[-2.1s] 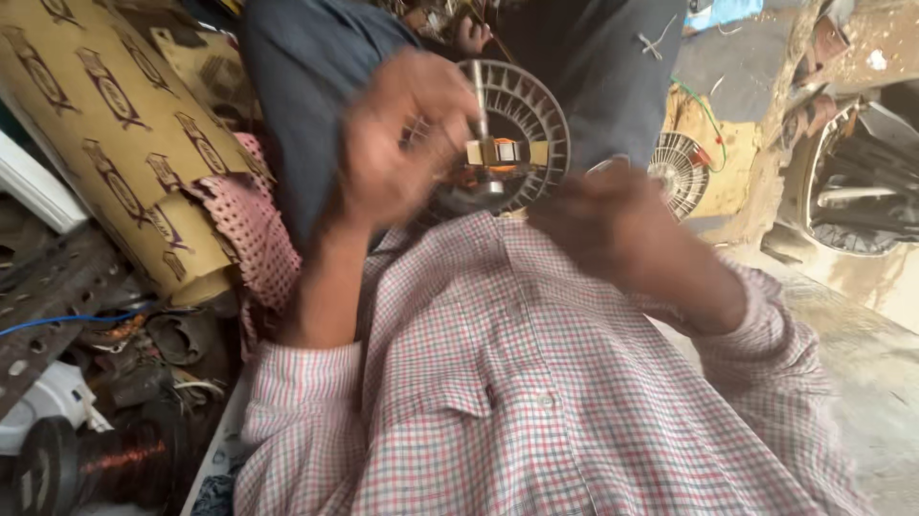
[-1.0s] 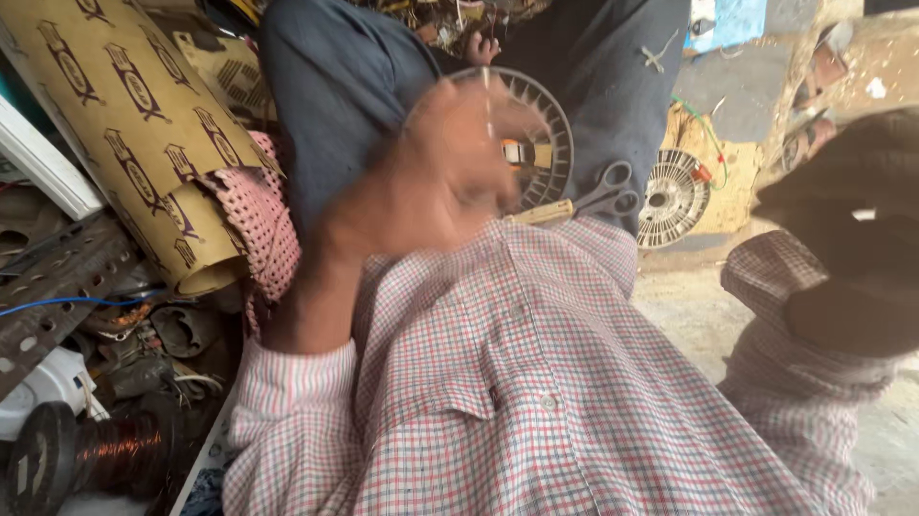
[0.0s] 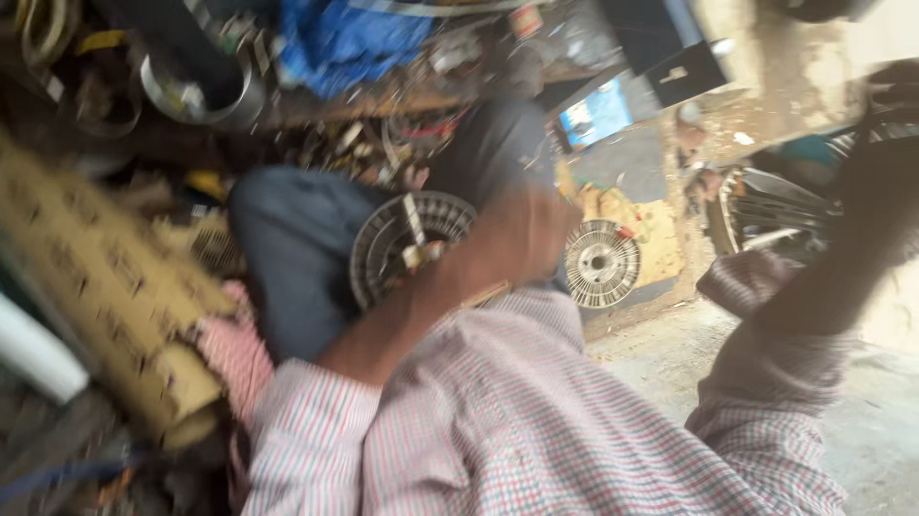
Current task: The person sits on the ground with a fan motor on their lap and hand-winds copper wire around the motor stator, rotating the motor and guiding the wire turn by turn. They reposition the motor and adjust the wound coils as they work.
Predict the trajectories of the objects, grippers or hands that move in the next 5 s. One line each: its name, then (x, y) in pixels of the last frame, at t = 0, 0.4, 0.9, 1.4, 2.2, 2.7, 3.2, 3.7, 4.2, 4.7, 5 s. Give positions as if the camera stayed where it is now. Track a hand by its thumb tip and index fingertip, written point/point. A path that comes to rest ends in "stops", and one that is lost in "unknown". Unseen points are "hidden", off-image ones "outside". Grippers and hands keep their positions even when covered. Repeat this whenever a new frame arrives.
thin copper wire strand: hidden (454, 272) hidden hidden hidden hidden (432, 189) (461, 299) (447, 257) (431, 211) (421, 182)
left hand: (562, 229)/(560, 229) (552, 359)/(550, 355) (424, 279)/(437, 259) (424, 249)/(414, 244) (438, 219)/(423, 214) (408, 239)/(412, 230) (442, 276)/(435, 275) (431, 239)/(429, 229) (440, 205)/(422, 202) (411, 263)/(419, 245) (422, 221)/(421, 215)
right hand: (843, 100)/(881, 29) (484, 280)/(463, 274) (503, 273)/(484, 267) (443, 197)/(445, 194) (453, 201)/(454, 200) (443, 194)/(438, 183) (477, 250)/(475, 242) (476, 310)/(480, 305) (451, 198)/(445, 191) (449, 199)/(443, 190) (452, 303)/(455, 285)

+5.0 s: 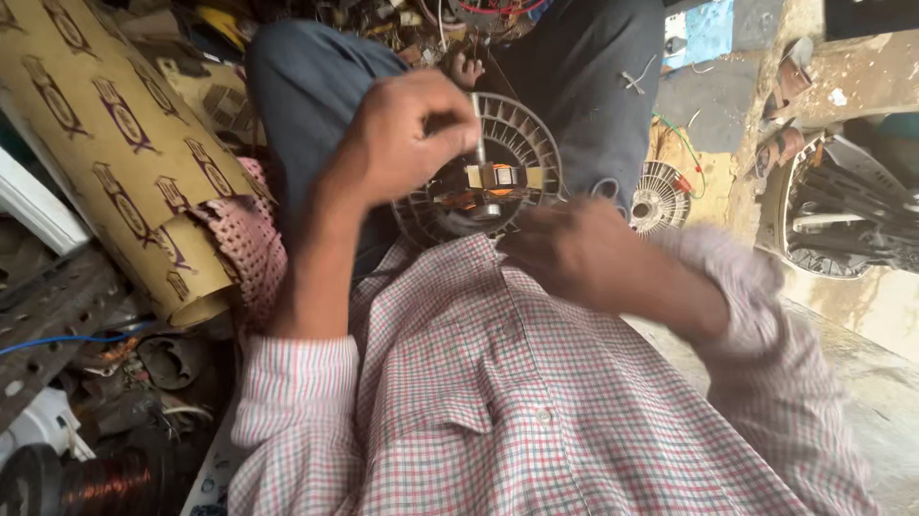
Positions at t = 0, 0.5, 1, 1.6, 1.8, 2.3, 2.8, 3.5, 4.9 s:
thin copper wire strand: (501, 77) (512, 75) (522, 74) (544, 63) (551, 59) (573, 48) (578, 50) (587, 53) (498, 224)
left hand: (491, 129)/(489, 121) (484, 128)/(486, 112) (484, 204)/(481, 191) (495, 190)/(500, 191) (488, 192)/(490, 184) (491, 197)/(497, 186) (502, 135)/(516, 125) (489, 193)/(485, 190) (482, 124)/(482, 110)
right hand: (503, 233)/(510, 213) (507, 135)/(510, 131) (531, 167)/(530, 160) (566, 192)/(552, 192) (521, 104)/(527, 97) (544, 155)/(548, 144) (525, 244)/(507, 229) (542, 173)/(550, 171) (521, 238)/(512, 232)

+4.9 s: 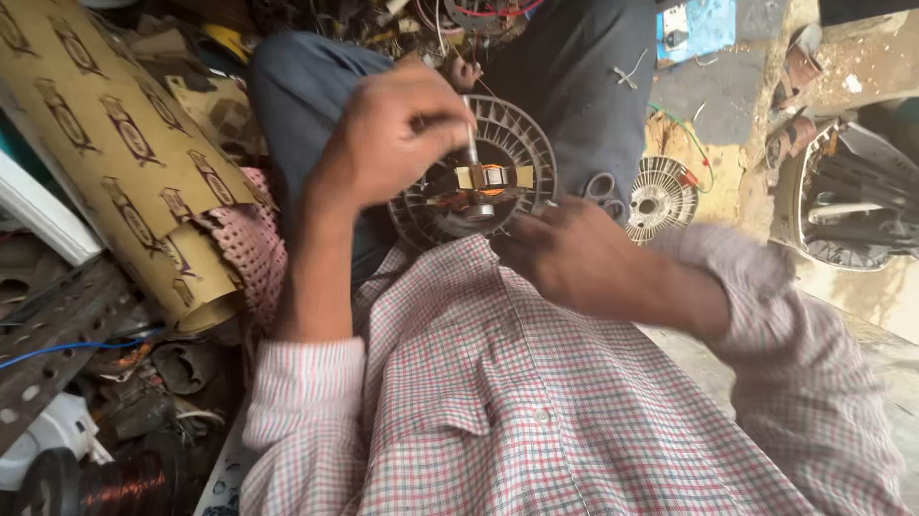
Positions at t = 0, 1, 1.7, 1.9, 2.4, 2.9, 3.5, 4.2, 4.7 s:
thin copper wire strand: (495, 229) hidden (524, 68) hidden hidden hidden hidden hidden hidden
left hand: (476, 132)/(476, 118) (505, 113)/(486, 113) (483, 208)/(481, 197) (492, 125)/(476, 120) (483, 201)/(493, 198) (488, 190)/(498, 170) (497, 197)/(496, 188) (494, 194)/(493, 176) (490, 145)/(471, 136)
right hand: (519, 243)/(509, 237) (518, 83)/(520, 76) (508, 141)/(512, 133) (508, 70)/(511, 63) (511, 117)/(514, 103) (546, 161)/(554, 155) (547, 189)/(534, 178) (530, 157)/(537, 148) (507, 187)/(507, 174)

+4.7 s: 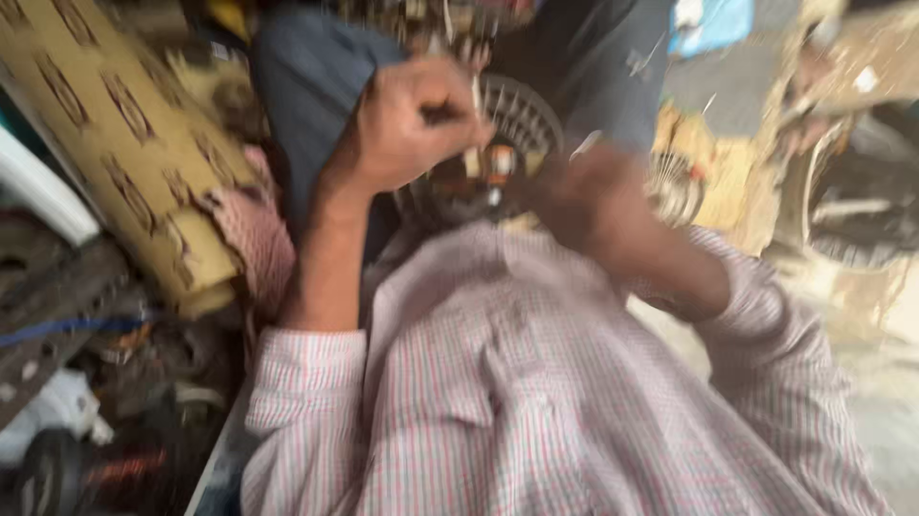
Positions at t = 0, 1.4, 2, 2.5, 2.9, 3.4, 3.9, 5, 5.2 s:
fan motor stator with steel shaft and copper coils: (488, 165) (495, 164) (495, 164) (496, 168) (486, 164) (501, 166) (501, 166) (496, 173) (501, 180)
thin copper wire strand: hidden (526, 63) (556, 99) (521, 80) hidden hidden hidden (533, 51) (537, 62)
left hand: (500, 130)/(480, 121) (489, 198)/(487, 187) (498, 193)/(487, 193) (505, 132)/(491, 144) (511, 106)/(484, 101) (473, 127)/(473, 121) (489, 191)/(484, 180) (486, 198)/(459, 116) (489, 199)/(467, 123)
right hand: (515, 175)/(516, 161) (528, 131)/(542, 121) (539, 141)/(549, 128) (531, 226)/(521, 217) (520, 104)/(535, 90) (529, 89)/(528, 74) (535, 135)/(540, 124) (495, 103)/(513, 96) (499, 106)/(515, 104)

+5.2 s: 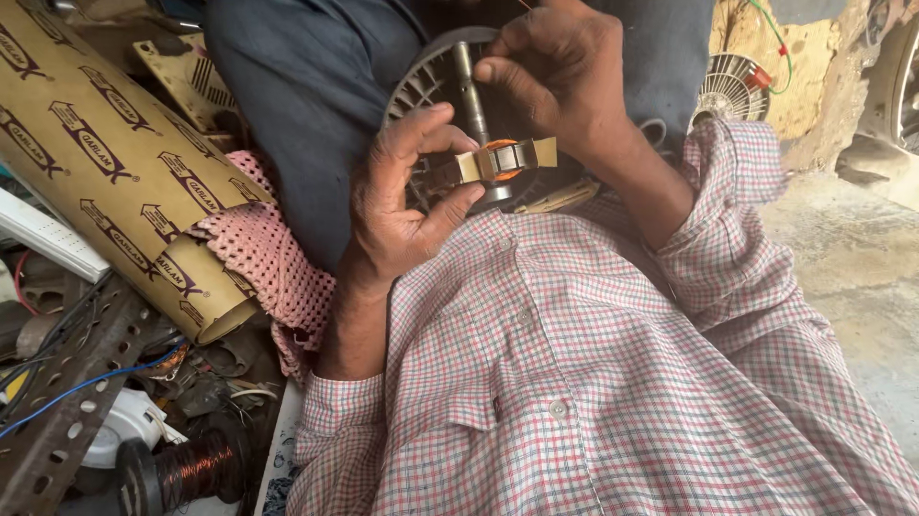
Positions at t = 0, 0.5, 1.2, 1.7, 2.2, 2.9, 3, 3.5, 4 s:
fan motor stator with steel shaft and copper coils: (492, 162) (490, 149) (474, 120) (489, 141) (426, 153) (463, 127) (494, 137) stops
left hand: (481, 189)/(439, 115) (482, 187)/(470, 154) (481, 155)/(480, 116) (507, 167)/(508, 133) (422, 96)/(430, 80) (436, 85)/(436, 65) (451, 140)/(455, 97) (508, 161)/(496, 163) (504, 170)/(502, 152)
right hand: (484, 68)/(502, 63) (472, 65)/(496, 49) (459, 56)/(475, 38) (466, 64)/(474, 37) (453, 170)/(450, 123) (489, 222)/(497, 214) (514, 247)/(523, 231) (522, 32)/(530, 17) (592, 105)/(580, 95)

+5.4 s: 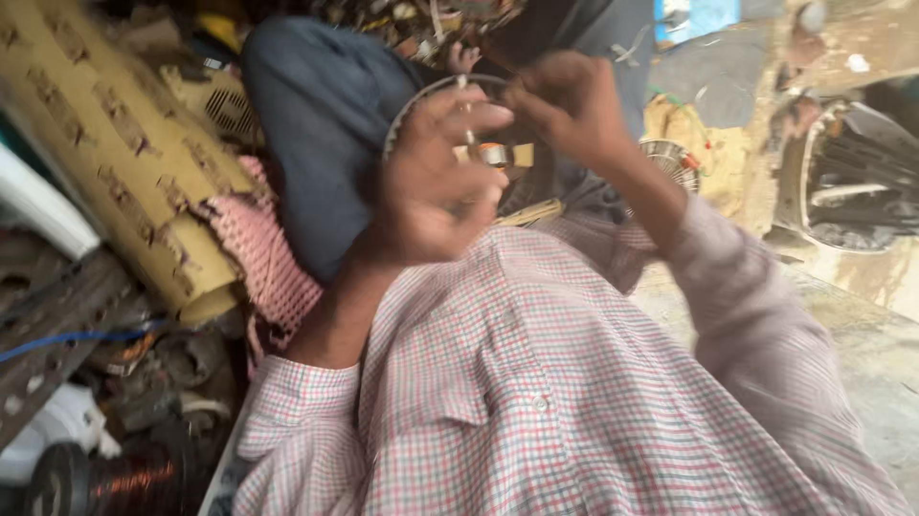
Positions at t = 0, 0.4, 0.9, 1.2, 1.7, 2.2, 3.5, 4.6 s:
thin copper wire strand: hidden (503, 57) hidden hidden hidden hidden (499, 167) (492, 174)
left hand: (491, 188)/(495, 187) (496, 89)/(495, 82) (492, 136)/(489, 118) (476, 187)/(488, 160) (447, 146)/(456, 132) (473, 142)/(471, 132) (444, 119)/(448, 110) (448, 145)/(454, 131)
right hand: (513, 87)/(522, 83) (525, 200)/(515, 192) (500, 166)/(491, 155) (529, 140)/(527, 122) (503, 215)/(496, 208) (485, 76)/(483, 67) (487, 214)/(485, 203) (504, 225)/(494, 212)

